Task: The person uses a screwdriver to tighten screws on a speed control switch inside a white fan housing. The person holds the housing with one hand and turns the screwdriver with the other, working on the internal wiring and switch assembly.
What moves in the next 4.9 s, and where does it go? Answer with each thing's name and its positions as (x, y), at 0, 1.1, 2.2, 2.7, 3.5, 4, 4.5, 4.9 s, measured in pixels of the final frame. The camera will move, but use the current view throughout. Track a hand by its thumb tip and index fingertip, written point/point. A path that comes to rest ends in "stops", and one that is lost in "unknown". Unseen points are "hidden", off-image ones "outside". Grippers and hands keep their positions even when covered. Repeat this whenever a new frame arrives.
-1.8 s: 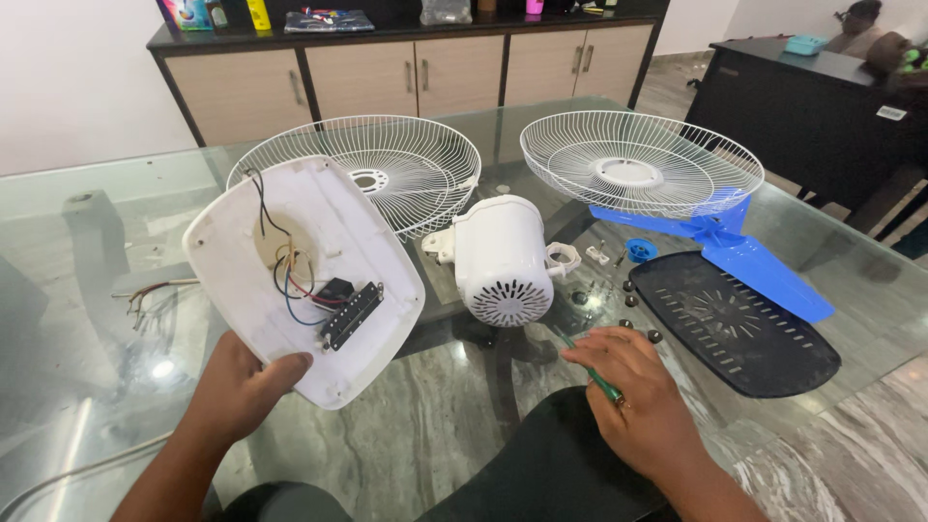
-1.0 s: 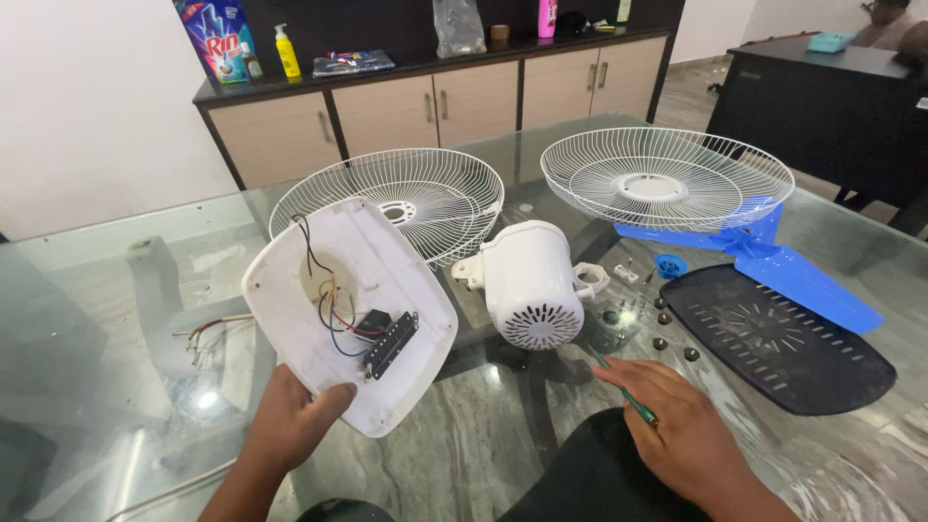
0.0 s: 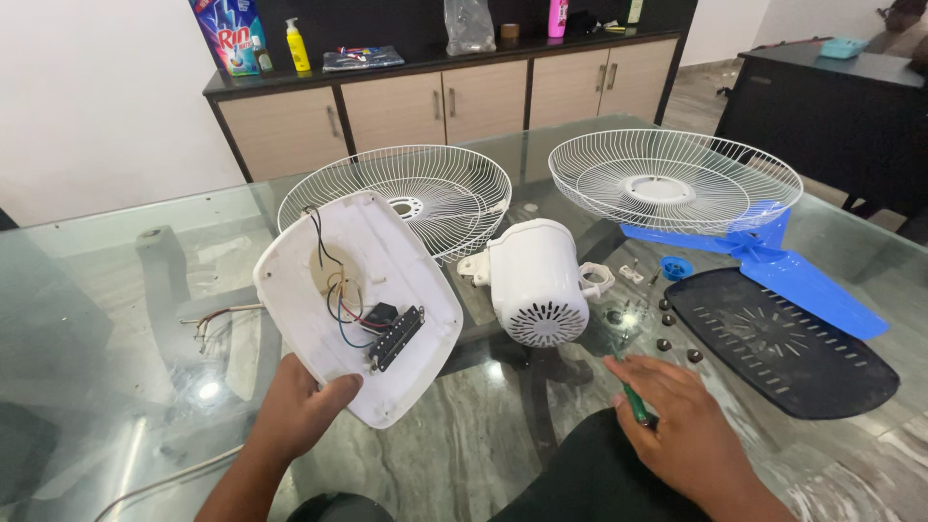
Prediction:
green-handled screwdriver: (628, 390) (612, 389) (627, 401) (620, 405) (633, 394) (642, 393) (649, 388) (644, 393)
right hand: (621, 405)/(611, 361) (628, 407)/(603, 374) (615, 404)/(608, 385) (617, 411)/(608, 388) (630, 403)/(623, 384) (631, 391)/(622, 363) (640, 393)/(630, 376) (637, 397)/(628, 383)

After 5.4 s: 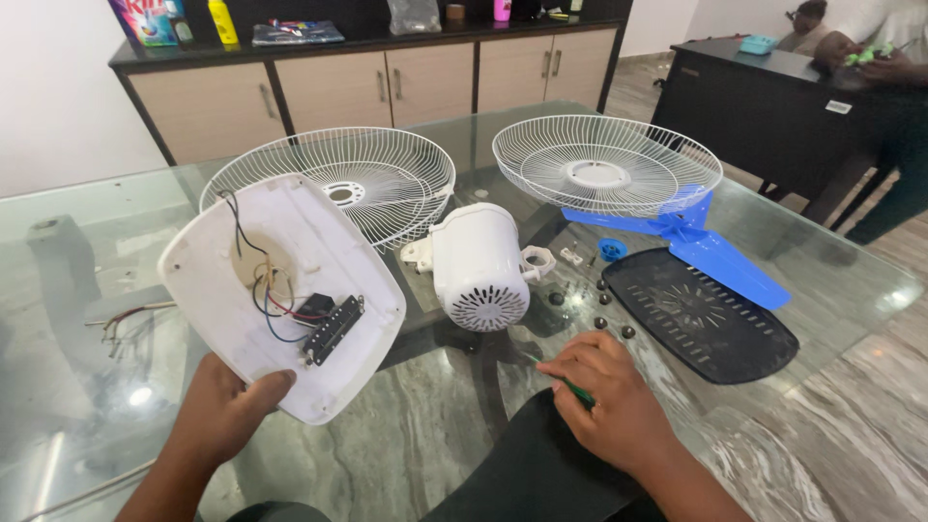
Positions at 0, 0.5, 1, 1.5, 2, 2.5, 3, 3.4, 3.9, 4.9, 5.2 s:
white fan base housing with switch: (283, 296) (291, 299) (293, 300) (291, 290) (276, 288) (276, 283) (277, 284) (282, 291) (290, 283) (298, 284) (303, 282)
green-handled screwdriver: (567, 384) (579, 384) (599, 367) (615, 348) (516, 289) (346, 320) (337, 326) (363, 320) (348, 345) (322, 355) (345, 351)
left hand: (284, 381)/(290, 368) (283, 377)/(295, 355) (283, 378)/(296, 358) (277, 355)/(288, 344) (284, 355)/(292, 336) (291, 367)/(289, 344) (297, 371)/(297, 347) (294, 379)/(302, 353) (297, 377)/(306, 349) (294, 381)/(306, 351) (287, 386)/(297, 356)
right hand: (563, 384)/(550, 365) (577, 383)/(567, 369) (580, 361)/(577, 351) (606, 347)/(606, 330) (485, 301)/(505, 250) (341, 336)/(327, 321) (336, 339)/(339, 325) (351, 327)/(354, 318) (341, 359)/(340, 343) (326, 361)/(333, 353) (331, 352)/(335, 347)

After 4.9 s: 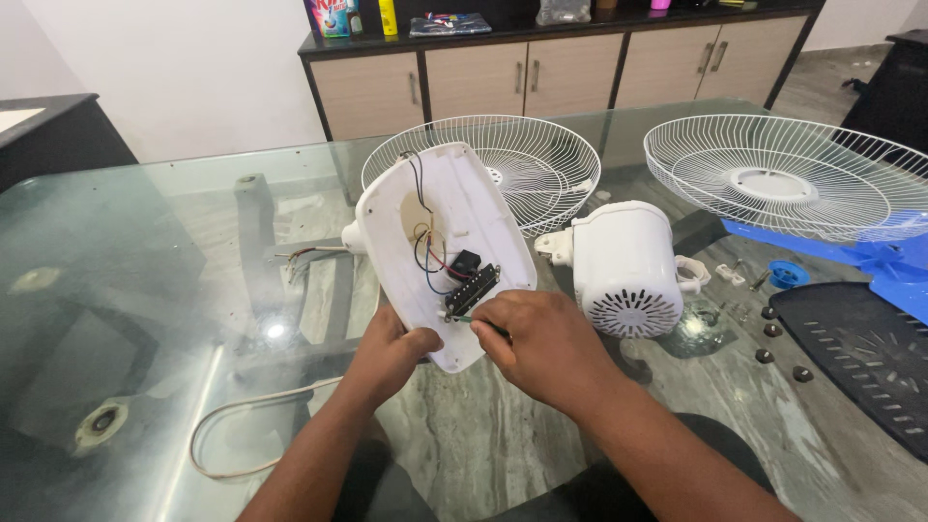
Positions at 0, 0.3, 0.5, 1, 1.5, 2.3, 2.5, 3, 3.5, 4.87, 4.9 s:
white fan base housing with switch: (445, 252) (450, 251) (443, 258) (441, 263) (429, 258) (431, 265) stops
green-handled screwdriver: (470, 320) (489, 321) (490, 321) (594, 216) (550, 274) (537, 287) (537, 281) (540, 279) (535, 279) stops
left hand: (432, 341)/(443, 316) (424, 344)/(434, 319) (421, 341)/(434, 325) (409, 305)/(396, 261) (376, 276)/(315, 224) (406, 299)/(414, 285) (409, 305)/(418, 286) (411, 311)/(433, 280) (410, 319)/(433, 282) (403, 336)/(429, 296) (403, 335)/(429, 296)
right hand: (474, 327)/(478, 321) (478, 320)/(479, 316) (480, 322)/(479, 320) (598, 234)/(583, 215) (522, 253)/(519, 262) (525, 290)/(525, 276) (526, 290)/(524, 276) (525, 287)/(526, 275) (523, 288)/(521, 274) (523, 286)/(528, 279) (522, 285)/(528, 281)

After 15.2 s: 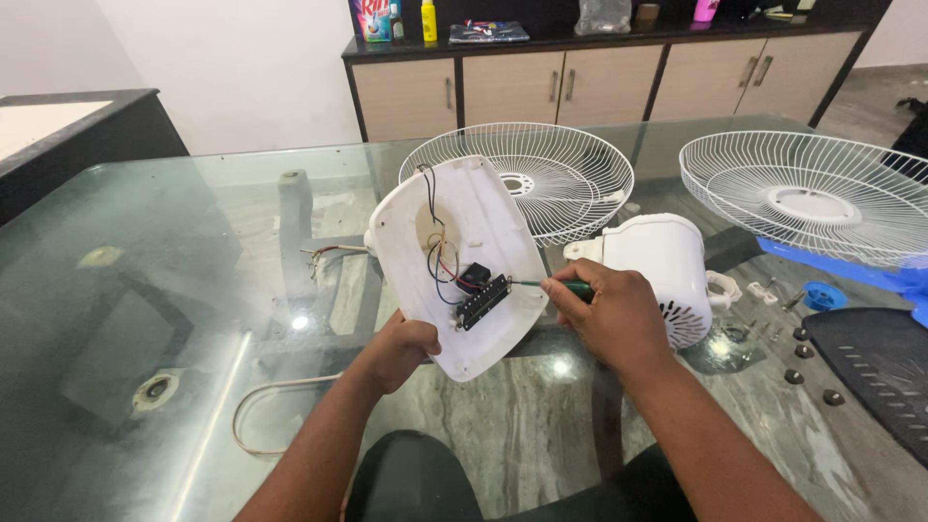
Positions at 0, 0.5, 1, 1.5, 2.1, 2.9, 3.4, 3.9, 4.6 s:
white fan base housing with switch: (457, 265) (457, 269) (458, 268) (456, 267) (431, 269) (451, 271) (458, 267) stops
green-handled screwdriver: (552, 284) (548, 281) (551, 281) (551, 280) (559, 300) (575, 296) (557, 277) stops
left hand: (432, 344)/(459, 318) (427, 343)/(450, 314) (431, 344)/(452, 323) (432, 340)/(453, 315) (415, 351)/(415, 351) (422, 342)/(437, 325) (430, 334)/(451, 313) stops
right hand: (546, 288)/(552, 286) (545, 287)/(558, 274) (548, 285)/(564, 276) (548, 282)/(563, 270) (551, 300)/(561, 297) (560, 298)/(569, 297) (552, 273)/(560, 273) stops

